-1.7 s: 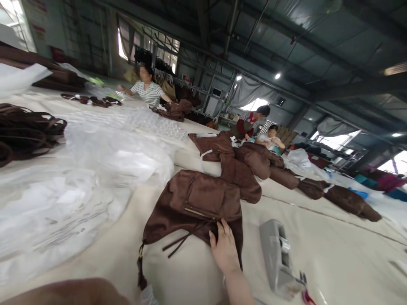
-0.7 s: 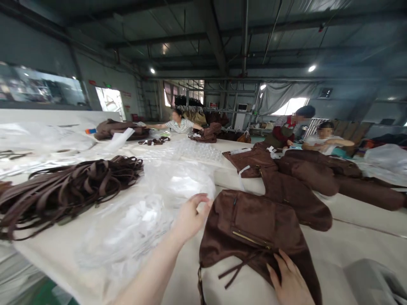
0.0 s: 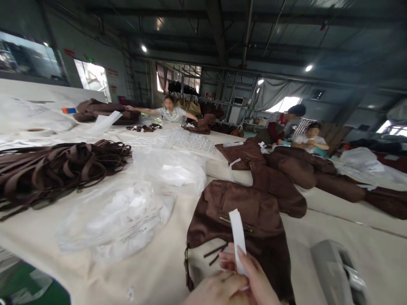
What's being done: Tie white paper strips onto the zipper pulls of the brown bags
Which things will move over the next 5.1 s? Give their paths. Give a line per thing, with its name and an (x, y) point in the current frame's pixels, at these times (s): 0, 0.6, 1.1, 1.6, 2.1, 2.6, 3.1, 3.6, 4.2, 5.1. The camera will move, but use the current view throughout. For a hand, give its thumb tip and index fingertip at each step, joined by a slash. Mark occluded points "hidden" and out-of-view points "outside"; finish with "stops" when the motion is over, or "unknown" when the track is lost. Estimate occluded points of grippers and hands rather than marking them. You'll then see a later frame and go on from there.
long white paper strip: (238, 239) (225, 281) (216, 279) (206, 276) (203, 295) (198, 304) (189, 304) (190, 293) (215, 273) (228, 260)
long white paper strip: (237, 233) (219, 247) (174, 174) (177, 202) stops
left hand: (239, 304)/(245, 300) (224, 248)/(219, 265) (184, 186)/(182, 178) (219, 238)/(210, 248) (222, 258)/(216, 270) (222, 264)/(213, 275) (216, 261)/(210, 269) (226, 261)/(217, 268) (244, 244)/(234, 252) (251, 233)/(245, 240)

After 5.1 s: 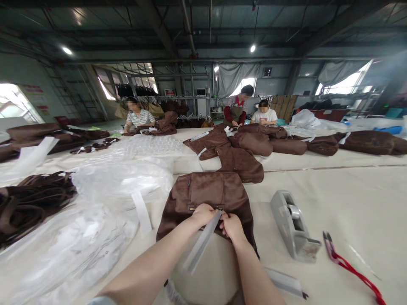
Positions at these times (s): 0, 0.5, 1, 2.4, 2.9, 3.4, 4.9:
long white paper strip: (202, 242) (199, 253) hidden (199, 255) (197, 256) (195, 253) (197, 249)
piece of clear tape: hidden hidden hidden (311, 237) (316, 252) (313, 250) (215, 217)
left hand: (218, 210)/(215, 218) (215, 218)/(216, 219) (216, 217)/(219, 218) (213, 214)/(216, 221) (213, 214)/(215, 221) (215, 215)/(215, 223) (217, 212)/(215, 224)
right hand: (223, 214)/(220, 220) (220, 216)/(219, 221) (218, 212)/(222, 221) (312, 234)/(309, 237) (321, 253)/(322, 259) (313, 253)/(314, 257) (214, 221)/(215, 223)

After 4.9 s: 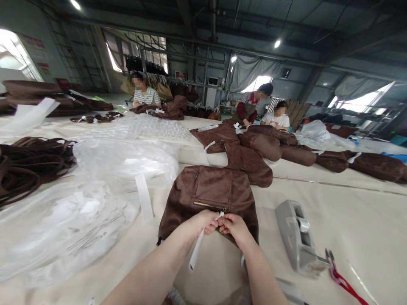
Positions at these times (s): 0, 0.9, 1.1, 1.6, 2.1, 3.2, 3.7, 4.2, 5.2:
brown bag: (211, 195) (211, 195) (211, 195) (211, 195) (211, 195) hidden (283, 154) (342, 105) hidden
long white paper strip: (198, 246) (225, 220) (225, 219) (200, 270) (229, 248) hidden (300, 178) hidden hidden
left hand: (223, 211)/(219, 223) (219, 228)/(222, 225) (219, 228)/(221, 223) (218, 219)/(219, 225) (228, 225)/(227, 242) (164, 184)/(171, 192) (167, 185)/(173, 193) (172, 189)/(175, 196) (173, 190)/(174, 199)
right hand: (219, 220)/(219, 222) (236, 209)/(229, 227) (229, 211)/(226, 228) (222, 218)/(223, 226) (226, 211)/(224, 226) unknown

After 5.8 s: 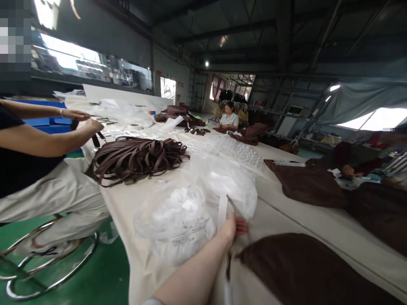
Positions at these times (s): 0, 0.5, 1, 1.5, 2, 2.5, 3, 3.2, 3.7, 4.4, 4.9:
long white paper strip: (222, 212) (216, 218) (224, 228) stops
small white paper piece: hidden hidden (183, 217) outside outside outside outside outside outside outside outside
left hand: (233, 210)/(247, 222) (223, 236)/(223, 231) (187, 222)/(182, 225) outside outside outside outside outside outside outside outside

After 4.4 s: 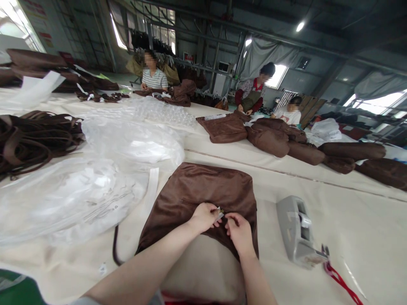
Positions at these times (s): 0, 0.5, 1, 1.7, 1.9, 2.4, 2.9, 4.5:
left hand: (222, 210)/(222, 218) (219, 212)/(220, 218) (219, 215)/(220, 218) (216, 211)/(218, 219) (215, 211)/(216, 217) (215, 218)/(219, 215) (216, 212)/(215, 218) (213, 215)/(216, 217)
right hand: (228, 219)/(224, 219) (224, 214)/(223, 217) (224, 210)/(221, 214) (219, 212)/(219, 219) (218, 210)/(219, 216) (221, 208)/(221, 217) (216, 211)/(215, 218) (265, 232)/(260, 229)

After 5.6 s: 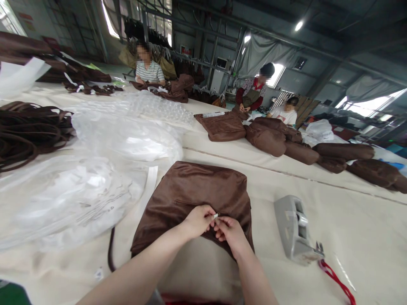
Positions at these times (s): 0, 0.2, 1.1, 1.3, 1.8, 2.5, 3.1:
small white paper piece: (215, 217) (217, 216) (219, 213) (219, 212) (221, 213) (213, 225) (221, 216)
left hand: (214, 217)/(216, 220) (215, 218)/(218, 222) (218, 216)/(213, 227) (216, 216)/(219, 218) (212, 221)/(220, 222) (221, 205)/(218, 212) (221, 211)/(220, 207)
right hand: (215, 220)/(213, 224) (214, 218)/(214, 225) (222, 216)/(223, 221) (222, 215)/(224, 223) (226, 210)/(221, 219) (216, 216)/(216, 221) (223, 220)/(221, 224)

